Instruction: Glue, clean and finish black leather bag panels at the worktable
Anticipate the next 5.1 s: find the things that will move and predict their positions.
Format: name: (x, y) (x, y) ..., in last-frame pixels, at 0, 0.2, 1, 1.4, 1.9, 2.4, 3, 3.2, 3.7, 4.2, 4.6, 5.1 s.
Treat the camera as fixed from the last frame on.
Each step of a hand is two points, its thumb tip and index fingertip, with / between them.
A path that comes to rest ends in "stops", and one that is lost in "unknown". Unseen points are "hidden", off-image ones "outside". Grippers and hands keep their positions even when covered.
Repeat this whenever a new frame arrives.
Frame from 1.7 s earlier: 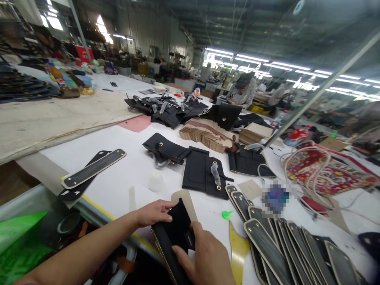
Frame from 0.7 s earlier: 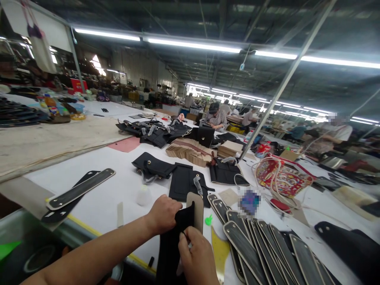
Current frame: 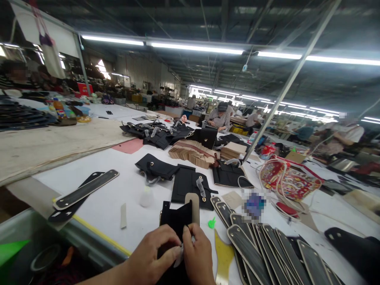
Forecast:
black leather bag with beige-edged base: (177, 230) (173, 231) (155, 257) outside (157, 282) stops
small white cleaning cloth: (180, 253) (174, 253) (190, 253) (193, 280) outside outside outside outside outside outside outside (205, 255)
left hand: (177, 243)/(179, 245) (174, 223)/(174, 231) (183, 242)/(186, 241) (184, 279)/(185, 275) stops
right hand: (187, 227)/(186, 238) (177, 234)/(176, 245) (185, 252)/(180, 226) (187, 279)/(189, 265) (198, 276)/(194, 277) (193, 276)/(191, 280) (193, 270)/(192, 273) (193, 272)/(193, 274) (192, 270)/(193, 273) (192, 270)/(193, 275) (192, 268)/(193, 273) (206, 254)/(204, 256)

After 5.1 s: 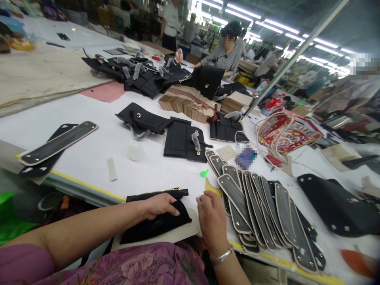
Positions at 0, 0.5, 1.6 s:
small white cleaning cloth: (198, 201) (189, 223) (199, 220)
right hand: (200, 201)/(198, 201) (191, 220)/(185, 219) (203, 216)/(197, 215)

